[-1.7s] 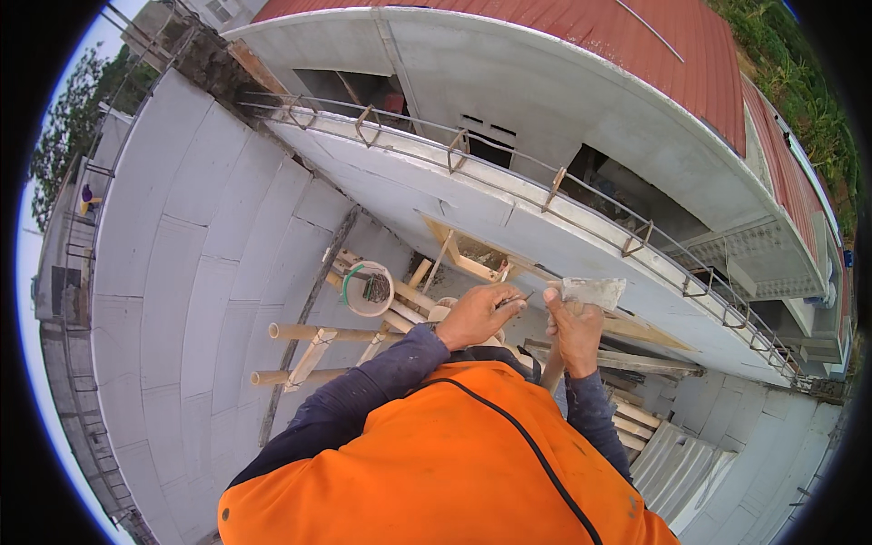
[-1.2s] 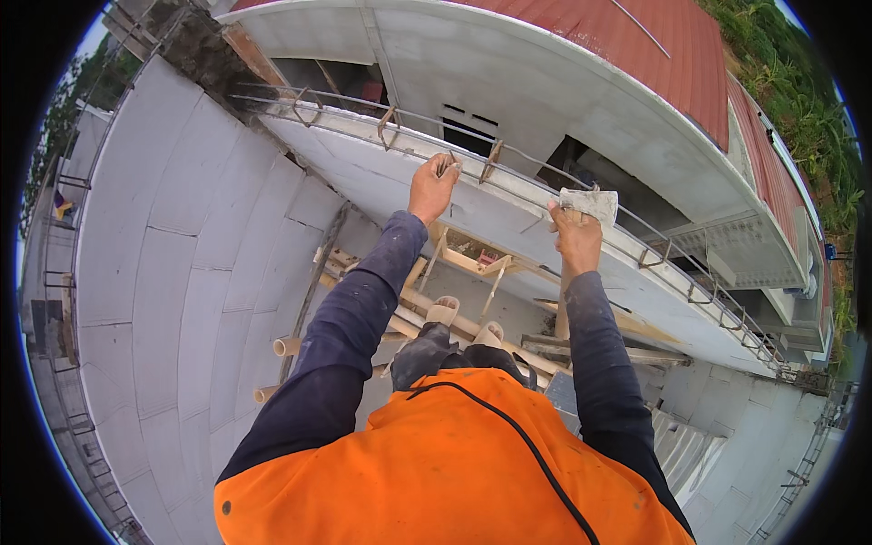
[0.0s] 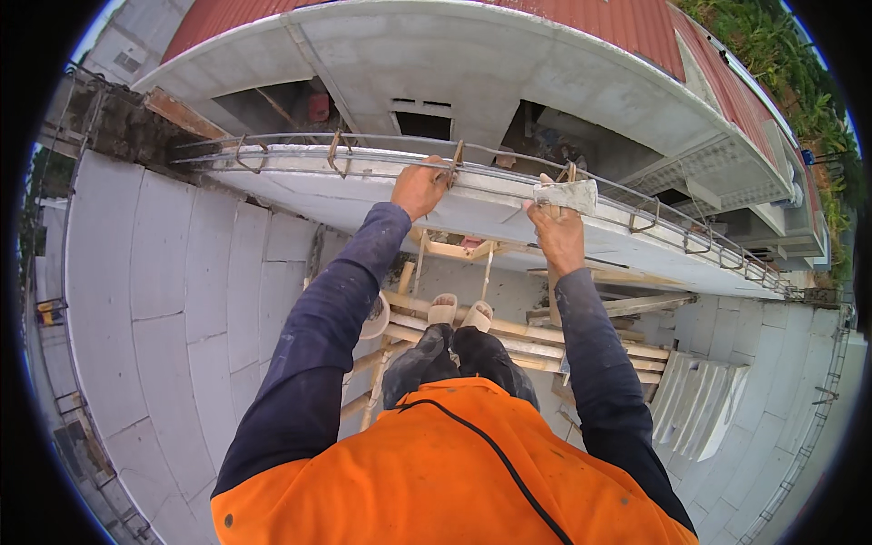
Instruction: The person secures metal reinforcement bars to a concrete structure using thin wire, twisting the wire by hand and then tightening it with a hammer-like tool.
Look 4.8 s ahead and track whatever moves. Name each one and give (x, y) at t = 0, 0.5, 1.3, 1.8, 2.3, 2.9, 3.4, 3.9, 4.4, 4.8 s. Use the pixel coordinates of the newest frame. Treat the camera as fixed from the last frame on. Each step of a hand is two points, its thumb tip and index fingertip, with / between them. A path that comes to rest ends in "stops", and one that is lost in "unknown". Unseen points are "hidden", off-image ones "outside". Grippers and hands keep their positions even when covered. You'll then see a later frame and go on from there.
wooden-handled hatchet hammer: (560, 218) (680, 185) (585, 136) (560, 135) (565, 138) (595, 150) (577, 145) (591, 139) (583, 136) (579, 125)
left hand: (449, 176)/(446, 172) (444, 177)/(442, 173) (447, 186)/(453, 175) (449, 187)/(449, 180) (446, 189)/(446, 182) (438, 192)/(453, 177) (427, 194)/(432, 190) (421, 200)/(432, 192) (420, 203)/(435, 192) (418, 204)/(438, 187)
right hand: (530, 203)/(541, 185) (724, 157)/(708, 111) (651, 102)/(625, 127) (602, 95)/(588, 123) (617, 103)/(600, 130) (662, 129)/(636, 148) (639, 121)/(612, 140) (676, 124)/(644, 144) (656, 119)/(628, 146) (643, 113)/(626, 140)

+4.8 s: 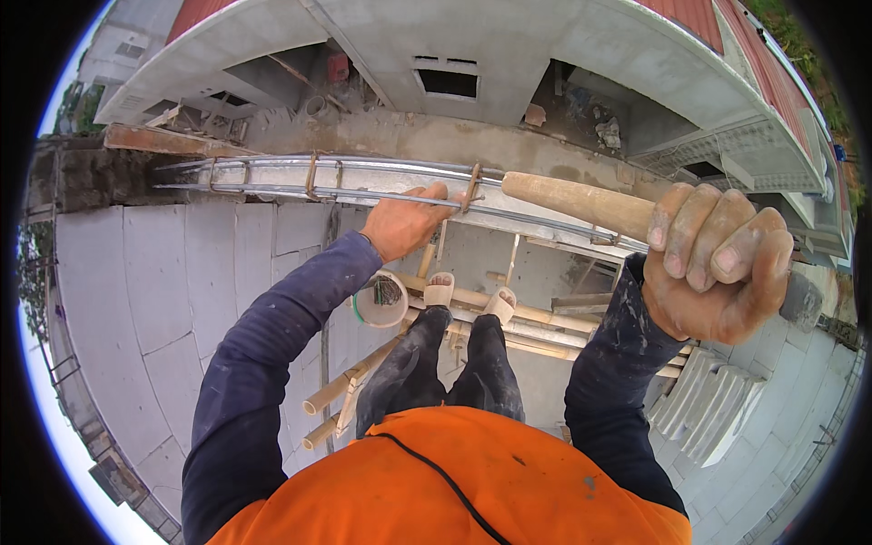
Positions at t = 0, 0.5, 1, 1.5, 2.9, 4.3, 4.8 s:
wooden-handled hatchet hammer: (668, 225) (659, 218) (673, 229) (614, 191) (597, 188) (577, 178) (580, 189)
right hand: (771, 253)/(729, 275) (758, 228)/(708, 255) (759, 215)/(710, 252) (669, 147)/(645, 187) (638, 191)/(617, 219) (634, 172)/(613, 204) (629, 189)/(612, 218)

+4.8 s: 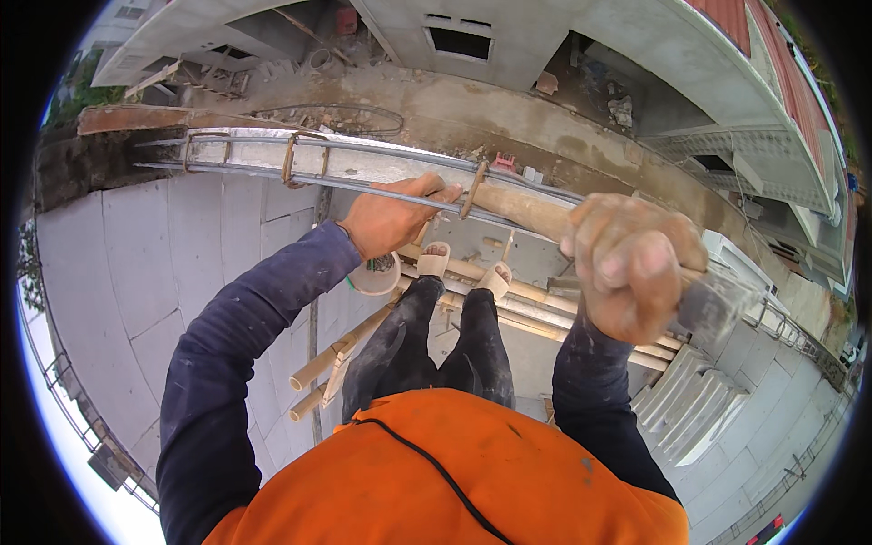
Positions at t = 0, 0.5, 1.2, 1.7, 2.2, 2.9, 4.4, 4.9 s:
wooden-handled hatchet hammer: (610, 238) (619, 236) (548, 211) (610, 372) (512, 321) (529, 345) (555, 389) (541, 411)
bunch of thin metal nails or wire pieces: hidden hidden hidden hidden (444, 293) (424, 313) (460, 167) (465, 179)
left hand: (422, 216)/(458, 189) (424, 213)/(458, 184) (432, 216)/(460, 188) (432, 209)/(454, 186) (454, 311)/(483, 273) (409, 289)/(471, 293) (467, 169)/(468, 163) (477, 186)/(477, 172)
right hand: (673, 255)/(642, 281) (667, 248)/(636, 272) (594, 192)/(576, 230) unknown

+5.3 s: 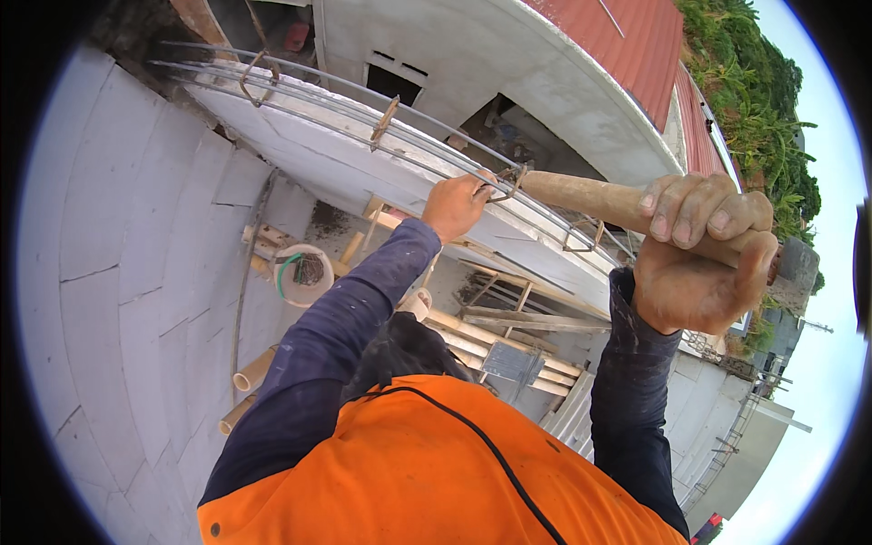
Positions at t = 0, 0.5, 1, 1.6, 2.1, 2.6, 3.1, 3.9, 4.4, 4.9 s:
wooden-handled hatchet hammer: (668, 218) (598, 143) (605, 147) (606, 144) (613, 143) (609, 143) (577, 129) (583, 112) (549, 122) (560, 110)
left hand: (493, 192)/(490, 183) (489, 196)/(485, 184) (487, 192)/(490, 181) (485, 194)/(487, 185) (492, 194)/(496, 183) (491, 196)/(488, 192) (494, 197)/(491, 188) (488, 198)/(485, 193) (492, 199)/(487, 193) (474, 207)/(482, 195)
right hand: (771, 261)/(722, 229) (643, 109)/(607, 126) (645, 115)/(611, 131) (638, 110)/(604, 126) (645, 113)/(612, 128) (658, 114)/(616, 128) (592, 87)/(571, 116) (602, 67)/(591, 101) (536, 85)/(545, 115) (569, 67)/(566, 103)

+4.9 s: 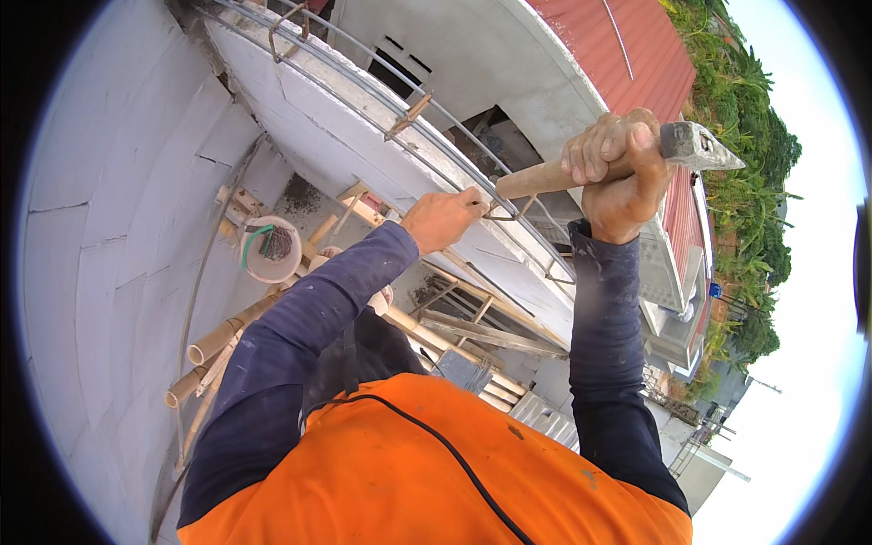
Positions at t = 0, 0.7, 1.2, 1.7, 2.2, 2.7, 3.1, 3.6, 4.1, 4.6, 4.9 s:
wooden-handled hatchet hammer: (610, 161) (586, 161) (614, 166) (595, 165) (612, 158) (591, 174) (589, 178) (586, 177) (599, 191) (595, 185) (582, 191)
left hand: (471, 221)/(481, 211) (455, 229)/(483, 216) (466, 253)/(494, 217) (469, 251)/(493, 214) (468, 249)/(492, 211) (469, 252)/(495, 213) (456, 254)/(484, 218) (426, 219)/(457, 180) stops
right hand: (633, 125)/(615, 154) (594, 125)/(577, 150) (642, 139)/(613, 156) (598, 127)/(588, 156) (637, 119)/(620, 148) (608, 137)/(597, 163) (609, 144)/(597, 166) (593, 142)/(588, 170) (639, 163)/(612, 184) (625, 156)/(605, 178) (590, 158)/(583, 184)

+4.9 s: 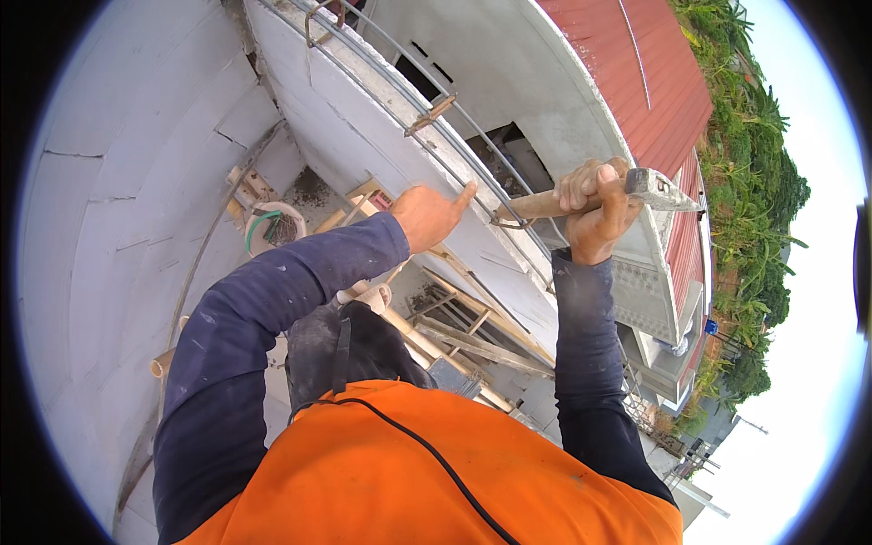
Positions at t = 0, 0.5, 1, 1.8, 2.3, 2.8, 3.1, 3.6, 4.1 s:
wooden-handled hatchet hammer: (595, 196) (597, 196) (600, 199) (600, 197) (729, 309) (602, 251) (509, 159) (502, 147) (503, 150)
left hand: (430, 218)/(469, 182) (428, 221)/(467, 181) (427, 218)/(470, 180) (425, 220)/(469, 180) (415, 178)/(419, 144) (318, 46)/(312, 50) (315, 50)/(310, 52) (303, 30)/(299, 39) (312, 32)/(309, 42)
right hand: (607, 164)/(596, 190) (613, 167)/(606, 194) (599, 170)/(600, 198) (602, 167)/(599, 196) (770, 352)/(738, 305) (589, 199)/(584, 206) (473, 160)/(495, 156) (465, 159)/(489, 143) (464, 164)/(491, 145)

